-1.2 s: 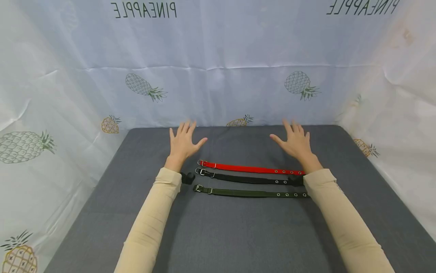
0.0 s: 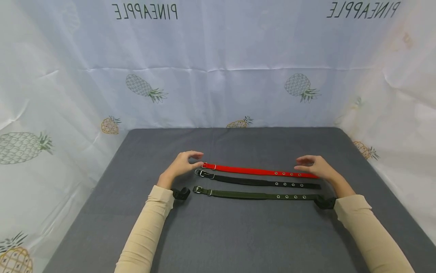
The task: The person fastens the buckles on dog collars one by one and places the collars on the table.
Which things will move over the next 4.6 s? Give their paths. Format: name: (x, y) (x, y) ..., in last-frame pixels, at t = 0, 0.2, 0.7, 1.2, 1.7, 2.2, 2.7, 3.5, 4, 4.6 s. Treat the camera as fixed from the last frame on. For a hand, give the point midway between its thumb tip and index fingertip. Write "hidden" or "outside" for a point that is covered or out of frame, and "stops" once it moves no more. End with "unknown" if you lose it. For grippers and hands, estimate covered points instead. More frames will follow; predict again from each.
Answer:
red dog collar: (255, 171) (255, 171) (254, 172) (255, 171) (250, 167) (246, 162) (244, 156) (241, 152) (243, 169) (244, 174)
left hand: (202, 161) (203, 162) (206, 166) (205, 168) (198, 165) (193, 158) (188, 153) (193, 147) (206, 150) (223, 152)
right hand: (298, 166) (300, 168) (303, 177) (303, 177) (300, 172) (298, 164) (298, 157) (289, 145) (272, 149) (252, 149)

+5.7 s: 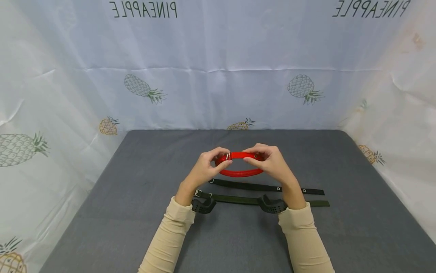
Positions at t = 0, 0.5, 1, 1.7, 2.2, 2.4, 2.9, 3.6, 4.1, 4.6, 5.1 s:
red dog collar: (241, 174) (239, 175) (237, 180) (238, 178) (235, 181) (235, 182) (235, 185) (233, 180) (233, 178) (234, 176) (238, 177)
left hand: (231, 161) (232, 164) (234, 166) (231, 158) (230, 157) (231, 159) (231, 156) (230, 155) (228, 153) (224, 149) (218, 144)
right hand: (244, 158) (240, 162) (233, 161) (239, 156) (237, 156) (237, 156) (237, 154) (230, 157) (231, 157) (235, 156) (237, 157)

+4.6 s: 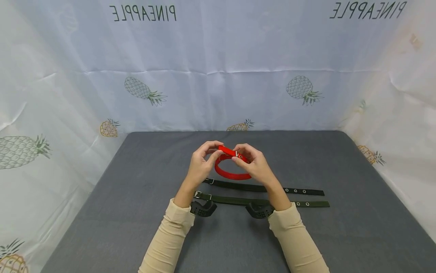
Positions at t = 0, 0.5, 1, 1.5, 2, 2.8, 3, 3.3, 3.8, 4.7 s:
left hand: (222, 150) (217, 145) (215, 145) (228, 154) (231, 158) (230, 159) (229, 159) (231, 160) (236, 164) (235, 162)

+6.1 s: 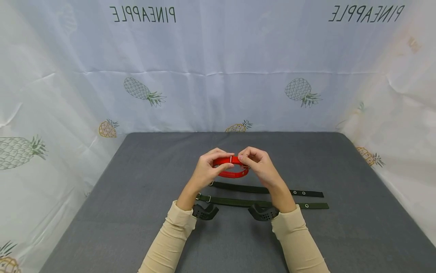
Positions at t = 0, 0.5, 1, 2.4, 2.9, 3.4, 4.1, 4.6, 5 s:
red dog collar: (232, 175) (233, 177) (232, 180) (228, 176) (228, 173) (229, 165) (223, 151) (221, 149) (222, 148)
left hand: (234, 163) (235, 163) (233, 160) (223, 155) (214, 150) (201, 145) stops
right hand: (241, 161) (238, 160) (241, 161) (244, 162) (240, 160) (237, 154) (229, 154) (226, 158) (223, 161)

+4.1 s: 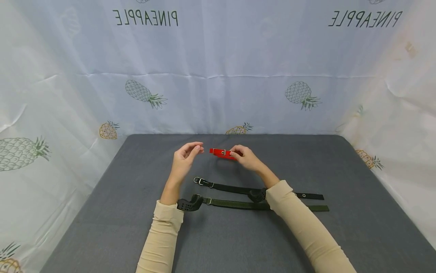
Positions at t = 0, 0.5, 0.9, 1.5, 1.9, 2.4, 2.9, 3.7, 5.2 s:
black dog collar: (248, 190) (248, 190) (248, 190) (248, 190) (248, 190) (248, 190) (248, 190) (248, 190) (259, 185)
left hand: (200, 147) (201, 146) (202, 147) (203, 148) (204, 148) (202, 151) (203, 159) (204, 180) (198, 184)
right hand: (229, 156) (226, 160) (224, 163) (222, 169) (221, 169) (228, 164) (244, 168) (291, 183) (304, 188)

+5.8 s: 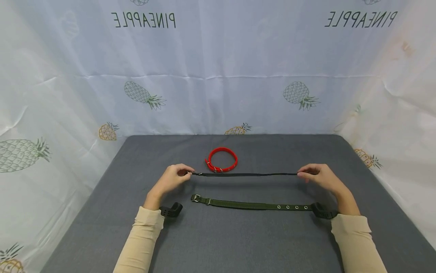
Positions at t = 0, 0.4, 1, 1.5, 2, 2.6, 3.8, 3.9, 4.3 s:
black dog collar: (245, 174) (243, 162) (245, 167) (242, 177) (239, 184) (237, 186) (237, 178) stops
left hand: (191, 175) (189, 167) (199, 159) (208, 161) (216, 161) (222, 154) (231, 164) stops
right hand: (301, 176) (300, 169) (290, 158) (273, 159) (261, 160) (246, 161) (239, 164) stops

